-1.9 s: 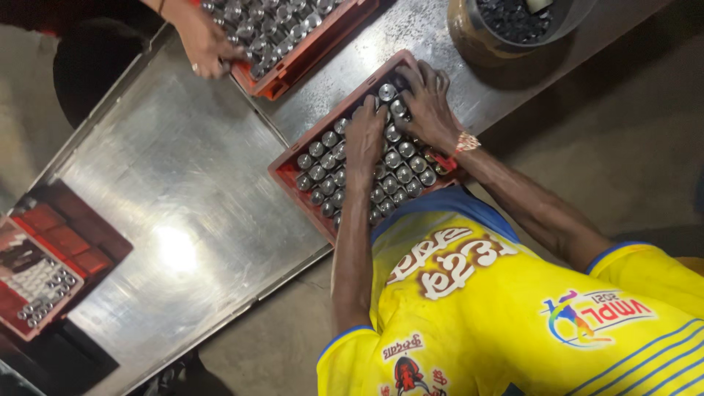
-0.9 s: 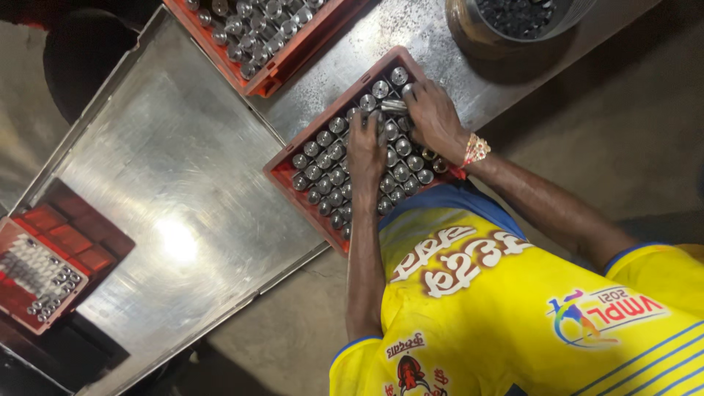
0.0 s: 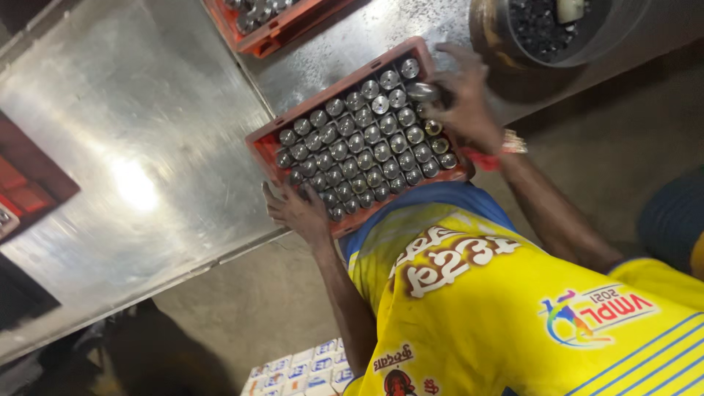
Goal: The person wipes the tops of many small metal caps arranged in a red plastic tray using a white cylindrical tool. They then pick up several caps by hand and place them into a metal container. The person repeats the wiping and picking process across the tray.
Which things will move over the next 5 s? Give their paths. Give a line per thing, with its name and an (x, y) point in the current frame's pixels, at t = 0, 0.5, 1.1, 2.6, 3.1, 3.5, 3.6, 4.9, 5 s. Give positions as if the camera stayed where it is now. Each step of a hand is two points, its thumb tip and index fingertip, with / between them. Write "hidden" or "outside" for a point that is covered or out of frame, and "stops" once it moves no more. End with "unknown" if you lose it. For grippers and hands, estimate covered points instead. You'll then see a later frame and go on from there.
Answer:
steel cylindrical cap: hidden hidden hidden (323, 159) (294, 183) hidden hidden hidden hidden
steel cylindrical cap: hidden hidden hidden (364, 154) (340, 161) hidden hidden hidden hidden
left hand: (309, 186)/(279, 176) (308, 182)/(279, 162) (292, 179)/(288, 168) (315, 175)/(323, 153) (310, 175)/(299, 157) (323, 169)/(320, 150) (335, 167)/(331, 151) (359, 155)/(355, 140) (366, 149)/(367, 133)
right hand: (423, 109)/(428, 86) (417, 98)/(411, 71) (320, 172)/(319, 149) (364, 163)/(366, 142) (348, 166)/(340, 144) (368, 149)/(372, 129) (367, 152)/(372, 121) (390, 140)/(392, 123) (404, 136)/(411, 116)

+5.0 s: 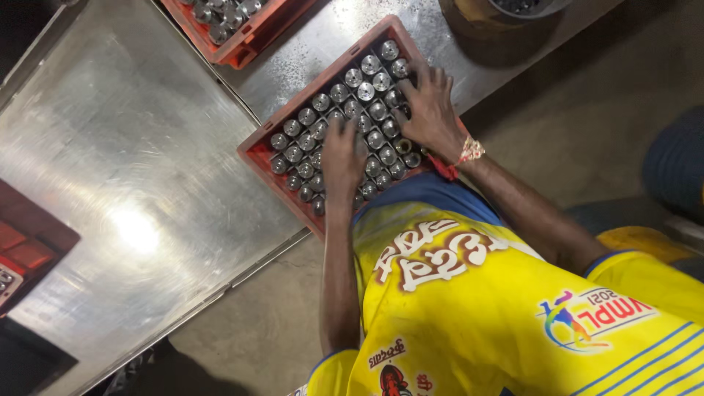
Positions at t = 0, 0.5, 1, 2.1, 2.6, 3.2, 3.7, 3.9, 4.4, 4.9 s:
steel cylindrical cap: hidden (349, 117) (372, 113) hidden hidden hidden hidden hidden hidden hidden
steel cylindrical cap: hidden (437, 100) (395, 103) (395, 99) (395, 99) (395, 99) hidden hidden hidden hidden
steel cylindrical cap: hidden hidden hidden hidden hidden hidden (289, 231) (290, 218) (308, 191) hidden
steel cylindrical cap: hidden hidden hidden hidden hidden hidden hidden hidden (343, 176) (322, 176)
left hand: (359, 135)/(357, 119) (353, 128)/(347, 113) (383, 143)/(377, 111) (317, 203)/(295, 192) (320, 198)/(295, 188) (322, 196)/(296, 184) (291, 236)/(276, 227) (289, 211)/(287, 206) (313, 209)/(304, 185) (314, 195)/(306, 182)
right hand: (393, 116)/(396, 95) (417, 114)/(424, 84) (404, 123)/(398, 99) (414, 105)/(415, 75) (424, 108)/(428, 82) (414, 101)/(410, 82) (326, 191)/(326, 172) (329, 183)/(326, 169) (342, 179)/(337, 157) (335, 190)/(322, 171)

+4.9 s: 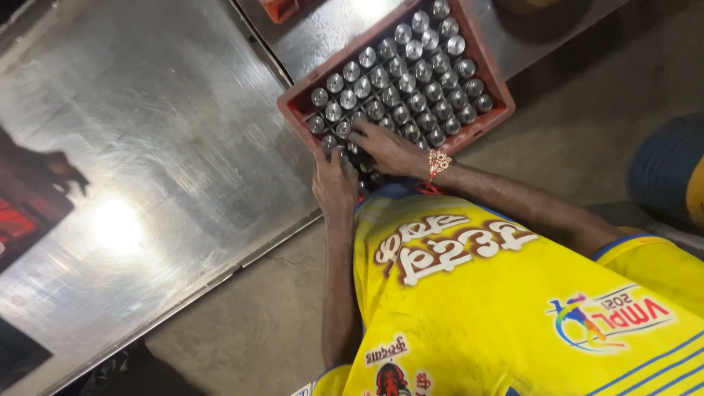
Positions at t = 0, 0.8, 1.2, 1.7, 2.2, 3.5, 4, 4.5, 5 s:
steel cylindrical cap: hidden (343, 144) (360, 145) (366, 143) hidden hidden hidden hidden hidden
steel cylindrical cap: hidden (405, 122) (383, 130) (383, 130) hidden hidden hidden hidden hidden
steel cylindrical cap: hidden hidden hidden hidden hidden (414, 77) (419, 99) hidden hidden
left hand: (348, 160)/(341, 144) (358, 145)/(345, 133) (368, 156)/(355, 136) (373, 153)/(361, 137) (391, 134)/(393, 111) (421, 103)/(422, 91) (421, 115)/(413, 85) (428, 113)/(423, 91) (418, 106)/(405, 91)
right hand: (366, 158)/(354, 137) (403, 130)/(397, 107) (397, 137)/(392, 116) (402, 143)/(381, 125) (412, 122)/(415, 98) (448, 103)/(445, 78) (443, 105)/(447, 80) (454, 97)/(462, 67) (467, 90)/(473, 67)

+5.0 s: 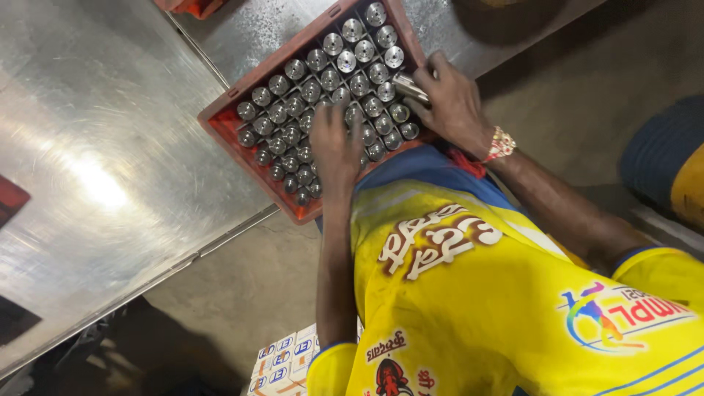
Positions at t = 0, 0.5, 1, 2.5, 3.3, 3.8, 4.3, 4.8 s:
steel cylindrical cap: hidden hidden hidden hidden hidden hidden (327, 159) (346, 152)
steel cylindrical cap: hidden hidden hidden hidden hidden hidden (393, 140) (367, 142)
left hand: (356, 120)/(341, 103) (301, 193)/(294, 174) (295, 190)/(286, 180) (309, 190)/(302, 170) (344, 157)/(350, 138) (344, 161)/(349, 142) (329, 168)/(322, 143) (351, 162)/(346, 142)
right hand: (410, 103)/(416, 78) (418, 103)/(406, 81) (328, 173)/(327, 159) (365, 168)/(364, 141) (369, 145)/(376, 122) (374, 149)/(367, 124) (404, 148)/(405, 124) (368, 162)/(366, 138)

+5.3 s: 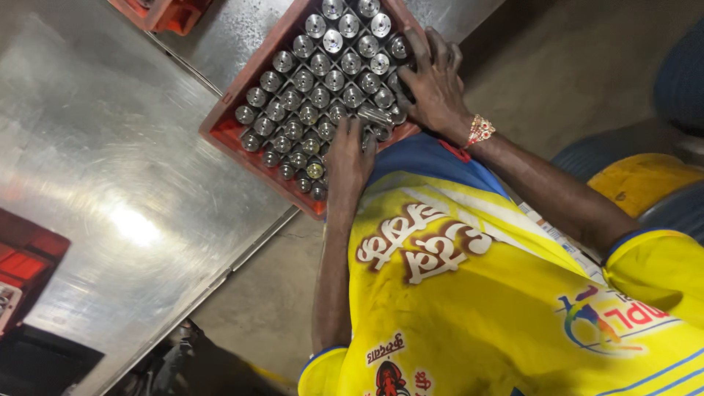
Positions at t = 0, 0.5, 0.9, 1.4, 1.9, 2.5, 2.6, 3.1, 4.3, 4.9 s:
steel cylindrical cap: (375, 117) (382, 100) (381, 99) hidden hidden (387, 99) (383, 100) hidden hidden hidden
steel cylindrical cap: hidden (436, 71) (401, 86) hidden hidden hidden hidden hidden hidden hidden
steel cylindrical cap: hidden hidden hidden hidden hidden hidden hidden hidden (296, 213) (314, 206)
steel cylindrical cap: hidden hidden hidden hidden hidden hidden hidden hidden (354, 168) (333, 179)
left hand: (378, 134)/(364, 112) (379, 129)/(376, 105) (389, 128)/(377, 99) (381, 111)/(385, 85) (383, 107)/(378, 92) (391, 114)/(373, 92) (389, 119)/(372, 93) (390, 111)/(379, 90) (293, 220)/(284, 205) (322, 203)/(316, 197)
right hand: (399, 102)/(403, 76) (431, 86)/(432, 57) (405, 102)/(394, 80) (419, 82)/(413, 52) (412, 81)/(413, 55) (423, 90)/(422, 64) (421, 87)/(412, 67) (411, 81)/(408, 67) (362, 176)/(362, 156) (341, 190)/(337, 175)

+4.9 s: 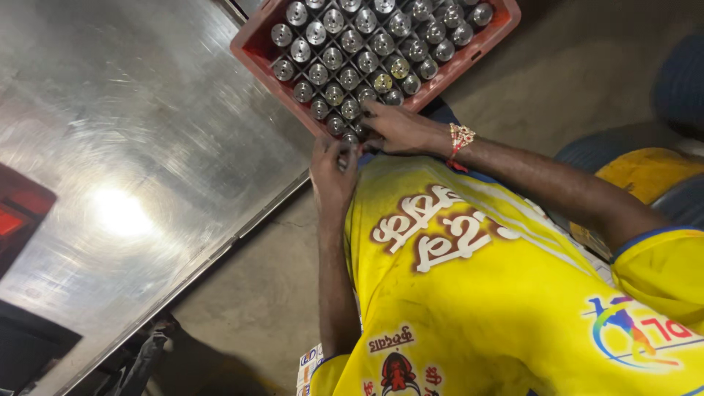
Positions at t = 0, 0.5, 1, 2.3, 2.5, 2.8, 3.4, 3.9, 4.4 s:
steel cylindrical cap: hidden hidden hidden (407, 84) (383, 86) (404, 85) hidden hidden hidden
steel cylindrical cap: hidden hidden hidden (433, 68) (471, 61) (440, 67) hidden hidden hidden
steel cylindrical cap: hidden hidden hidden hidden hidden hidden (443, 53) (440, 35) (409, 57)
steel cylindrical cap: hidden hidden hidden hidden hidden hidden (465, 43) (457, 40) (519, 23)
left hand: (355, 148)/(348, 142) (390, 118)/(377, 109) (352, 120)/(346, 102) (409, 91)/(402, 78) (377, 82)/(374, 66) (416, 92)/(399, 73) (443, 75)/(438, 59) (449, 49)/(443, 45) (428, 41)/(423, 32)
right hand: (372, 141)/(369, 124) (406, 104)/(405, 96) (441, 55)/(414, 64) (432, 82)/(441, 67) (489, 49)/(480, 41) (430, 72)/(440, 51) (463, 47)/(470, 30) (456, 52)/(459, 36) outside

